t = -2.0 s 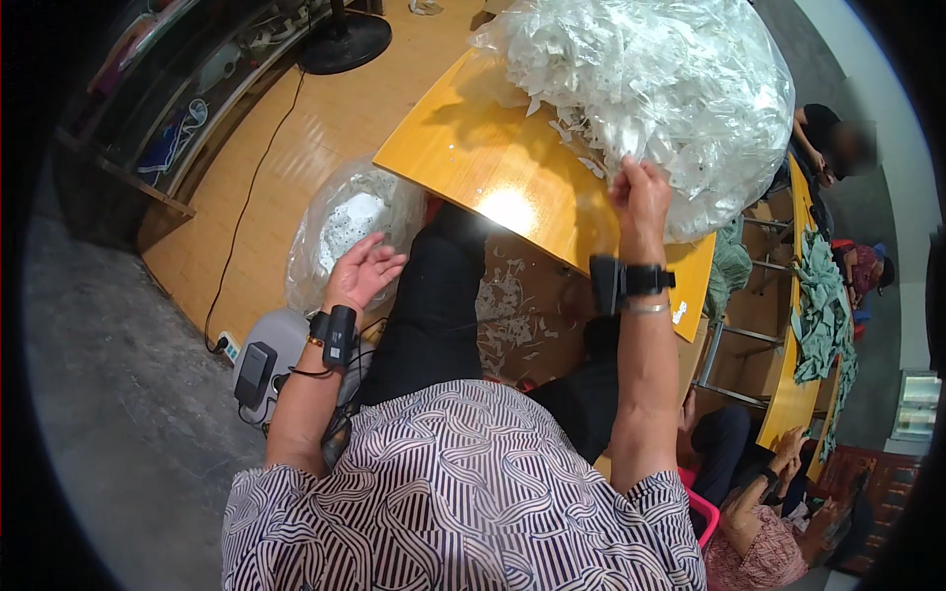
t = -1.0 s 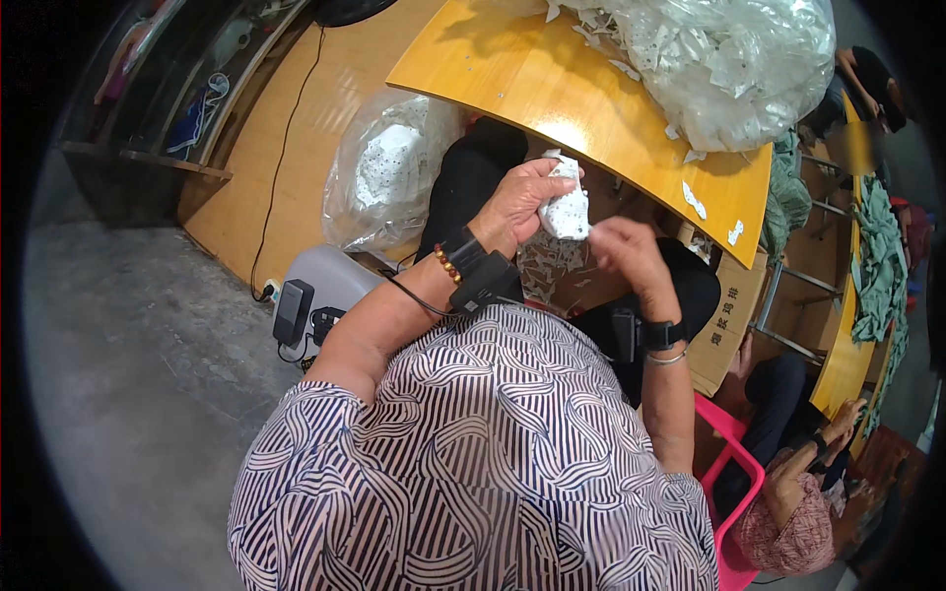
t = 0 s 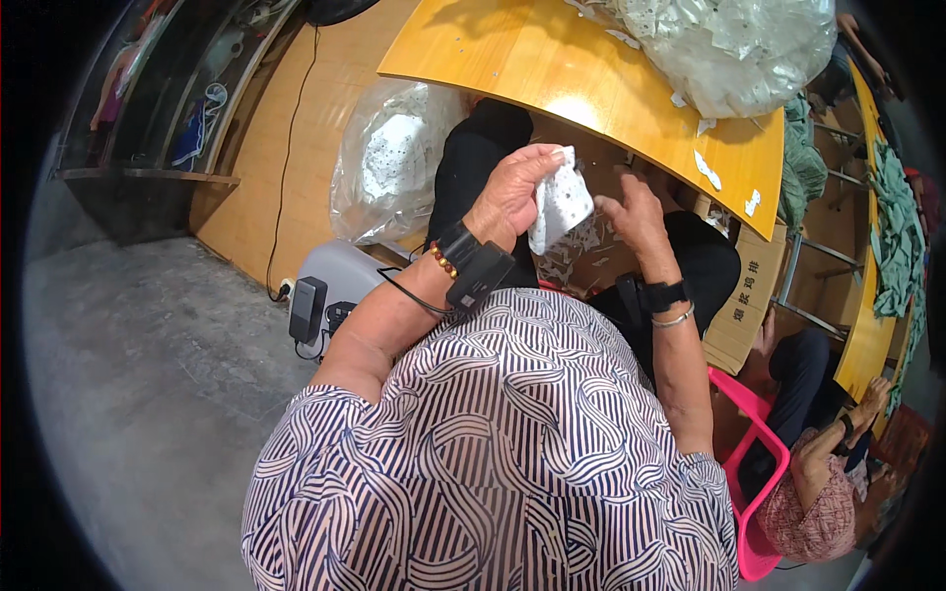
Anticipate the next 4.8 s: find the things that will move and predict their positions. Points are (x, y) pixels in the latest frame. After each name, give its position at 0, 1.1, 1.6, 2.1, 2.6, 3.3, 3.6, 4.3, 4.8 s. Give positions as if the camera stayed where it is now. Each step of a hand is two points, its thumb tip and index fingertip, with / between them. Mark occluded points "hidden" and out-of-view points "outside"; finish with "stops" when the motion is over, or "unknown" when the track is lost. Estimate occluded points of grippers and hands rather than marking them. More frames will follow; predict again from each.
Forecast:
white speckled fabric piece: (562, 204) (582, 193) (416, 157) (396, 142) hidden hidden hidden hidden hidden
white speckled fabric piece: hidden hidden hidden hidden (643, 92) (592, 147) (574, 137) (564, 154) (563, 160)
left hand: (560, 157)/(568, 153) (572, 188)/(590, 167) (399, 151)/(401, 129) (399, 180)/(405, 181) (539, 153)/(561, 148) (577, 144)/(584, 130) (561, 144)/(562, 115) (556, 148)/(563, 116) (558, 126)/(565, 127)
right hand: (603, 194)/(614, 187) (598, 149)/(592, 142) (608, 132)/(601, 130) (657, 21)/(668, 31) (653, 120)/(651, 128) (633, 118)/(631, 108) (620, 90)/(627, 84) (585, 130)/(583, 117) (585, 114)/(586, 110)

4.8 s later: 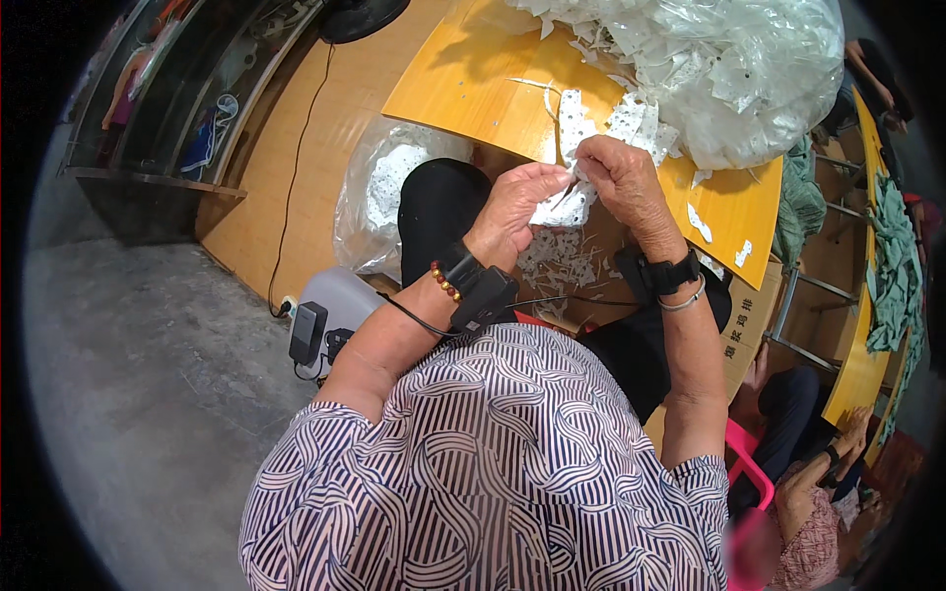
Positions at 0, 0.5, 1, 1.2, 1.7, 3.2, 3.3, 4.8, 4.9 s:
white speckled fabric piece: (562, 207) (553, 210) (586, 199) (567, 187) (545, 191) (578, 213) (578, 213) (546, 213) (544, 210)
white speckled fabric piece: (606, 124) (606, 124) (603, 102) (602, 115) (604, 111) (586, 121) (586, 121) (598, 110) (598, 110)
left hand: (558, 173)/(565, 174) (558, 182)/(560, 178) (586, 192)/(593, 175) (557, 195)/(557, 166) (525, 170)/(533, 160) (593, 189)/(592, 183) (593, 188)/(593, 185) (540, 166)/(548, 162) (536, 162)/(544, 158)
right hand: (586, 162)/(587, 157) (567, 161)/(572, 157) (597, 124)/(593, 109) (631, 123)/(632, 104) (611, 150)/(611, 147) (591, 164)/(597, 161) (590, 165)/(596, 162) (563, 211)/(560, 197) (565, 215)/(561, 202)

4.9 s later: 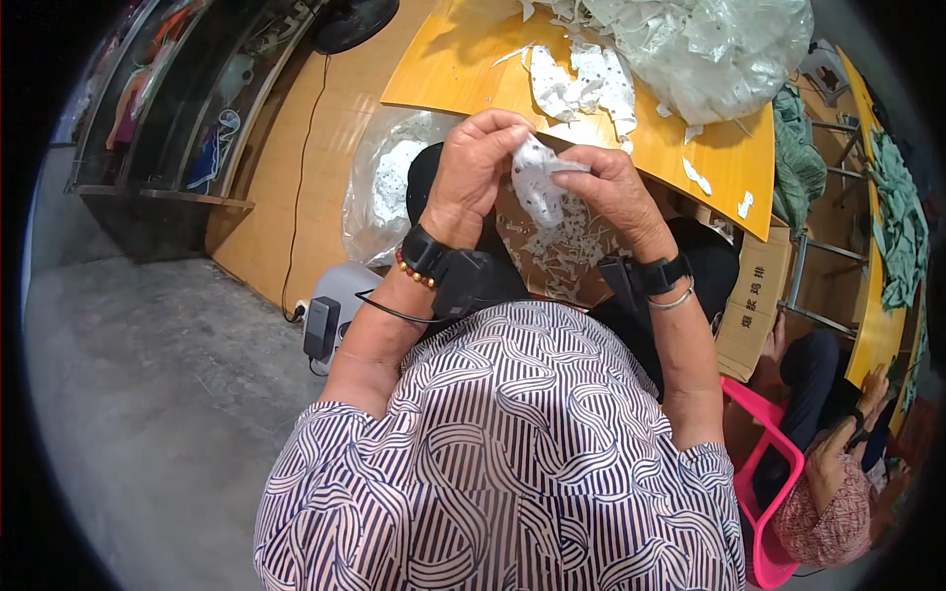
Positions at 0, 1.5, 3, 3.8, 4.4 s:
white speckled fabric piece: (538, 182) (539, 222) (565, 207) (549, 223) (555, 244)
left hand: (524, 135)/(532, 132) (548, 182)/(558, 167) (537, 202)/(537, 144) (557, 213)/(563, 208) (567, 222)/(572, 215)
right hand: (559, 184)/(555, 174) (586, 172)/(578, 166) (562, 190)/(540, 141) (571, 192)/(573, 199) (569, 175)/(577, 184)

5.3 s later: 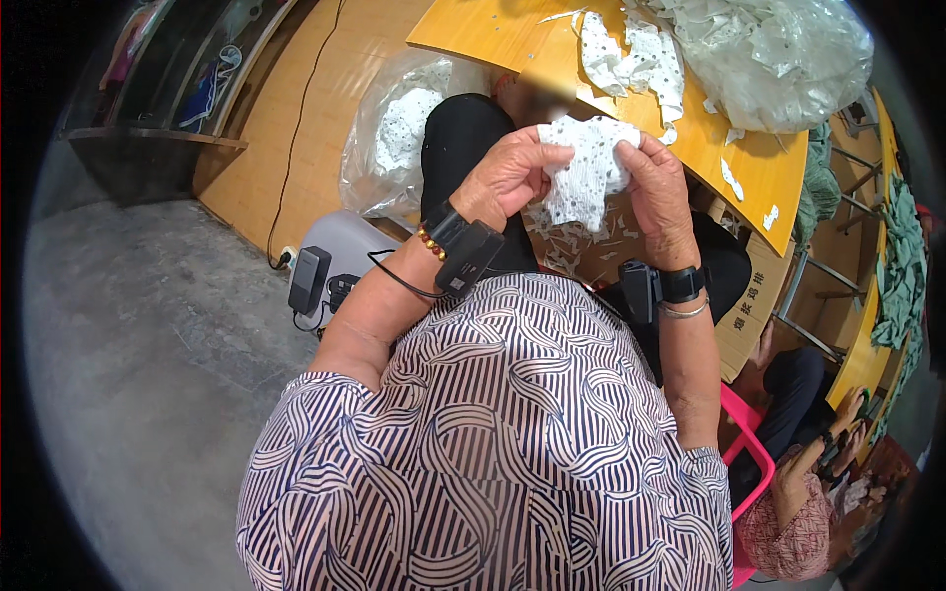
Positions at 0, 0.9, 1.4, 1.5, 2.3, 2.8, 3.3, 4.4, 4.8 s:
white speckled fabric piece: (585, 170) (526, 150) (405, 117) (396, 109) hidden hidden hidden hidden hidden
white speckled fabric piece: (633, 62) (633, 62) (633, 62) (633, 62) (639, 57) (663, 64) (672, 105) (566, 43) (579, 57)
white speckled fabric piece: hidden hidden hidden hidden hidden hidden hidden (648, 43) (664, 69)
left hand: (567, 147)/(578, 134) (493, 146)/(508, 113) (387, 115)/(382, 92) (375, 113)/(370, 96) (408, 107)/(420, 91) (597, 99)/(604, 73) (689, 78)/(694, 64) outside outside/(566, 1)
right hand: (623, 144)/(609, 129) (577, 108)/(556, 97) (571, 132)/(559, 113) (572, 131)/(560, 115) (619, 99)/(628, 97) (705, 29)/(700, 38) (679, 29)/(680, 30) (657, 85)/(658, 69) (600, 88)/(606, 86)

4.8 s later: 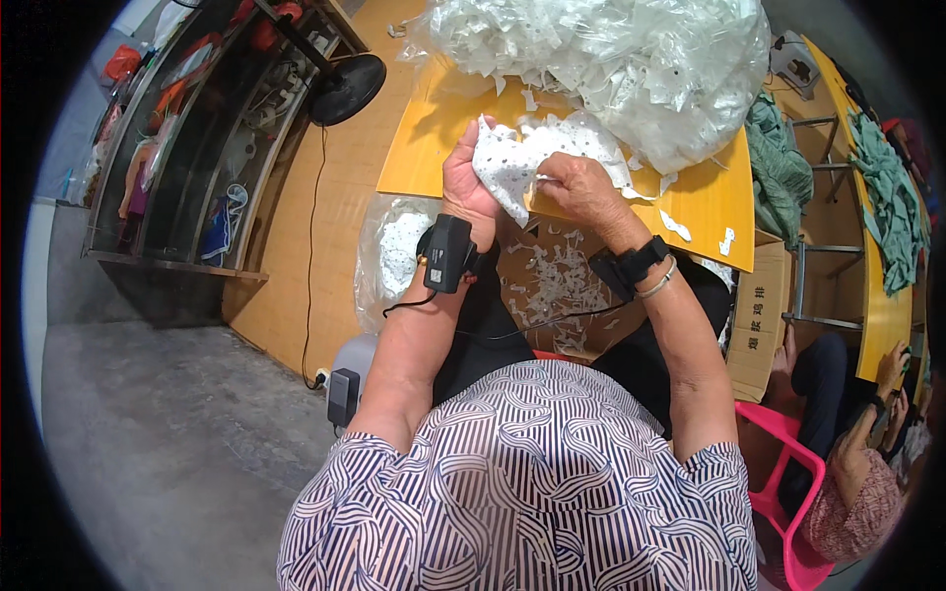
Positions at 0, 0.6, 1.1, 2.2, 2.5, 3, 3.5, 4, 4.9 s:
white speckled fabric piece: (508, 167) (518, 201) (549, 261) (537, 268) (539, 272) (554, 277) (542, 309) (529, 274) (534, 274)
left hand: (467, 124)/(485, 119) (479, 151)/(498, 149) (546, 204)/(565, 202) (525, 208)/(543, 204) (522, 209)/(540, 205) (532, 252)/(543, 245) (556, 274)/(562, 263) (519, 222)/(531, 216) (507, 255)/(497, 204)
right hand: (538, 186)/(545, 180) (570, 214)/(566, 206) (571, 222)/(560, 213) (589, 294)/(593, 271) (571, 279)/(560, 268) (584, 251)/(576, 253) (590, 248)/(593, 248) (563, 288)/(555, 274) (547, 243)/(535, 242)

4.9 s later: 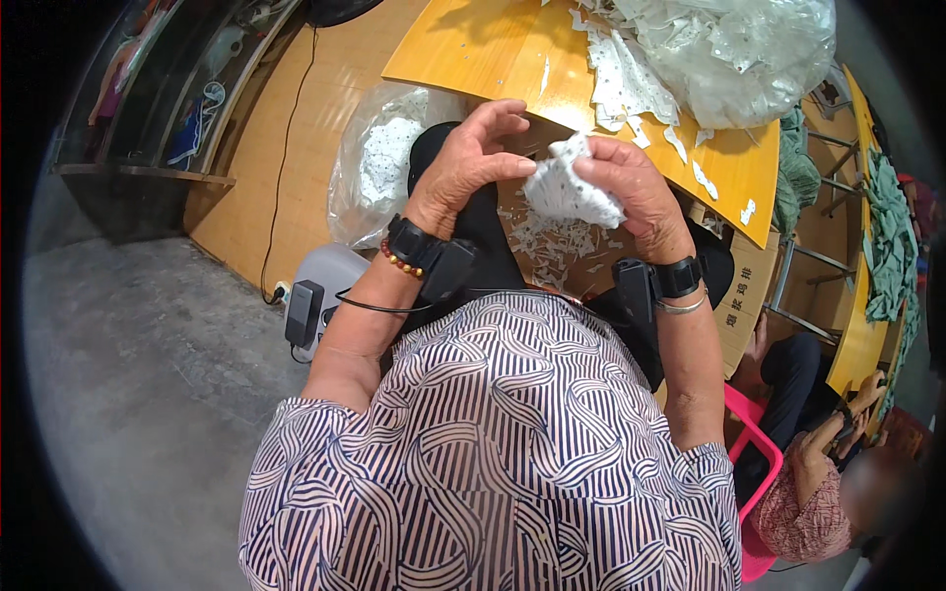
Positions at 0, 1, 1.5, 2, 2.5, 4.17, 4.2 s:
white speckled fabric piece: (571, 188) (541, 199) (535, 209) (502, 192) (513, 198) (393, 141) (393, 141)
left hand: (531, 165)/(524, 111) (544, 161)/(555, 158) (541, 165)/(552, 157) (485, 135)/(500, 138) (477, 141)/(505, 146) (372, 170)/(375, 173) (372, 167)/(376, 170)
right hand: (580, 161)/(563, 158) (582, 176)/(572, 158) (596, 183)/(584, 164) (602, 206)/(603, 191) (555, 201)/(557, 195) (614, 116)/(622, 108) (606, 113)/(615, 105)

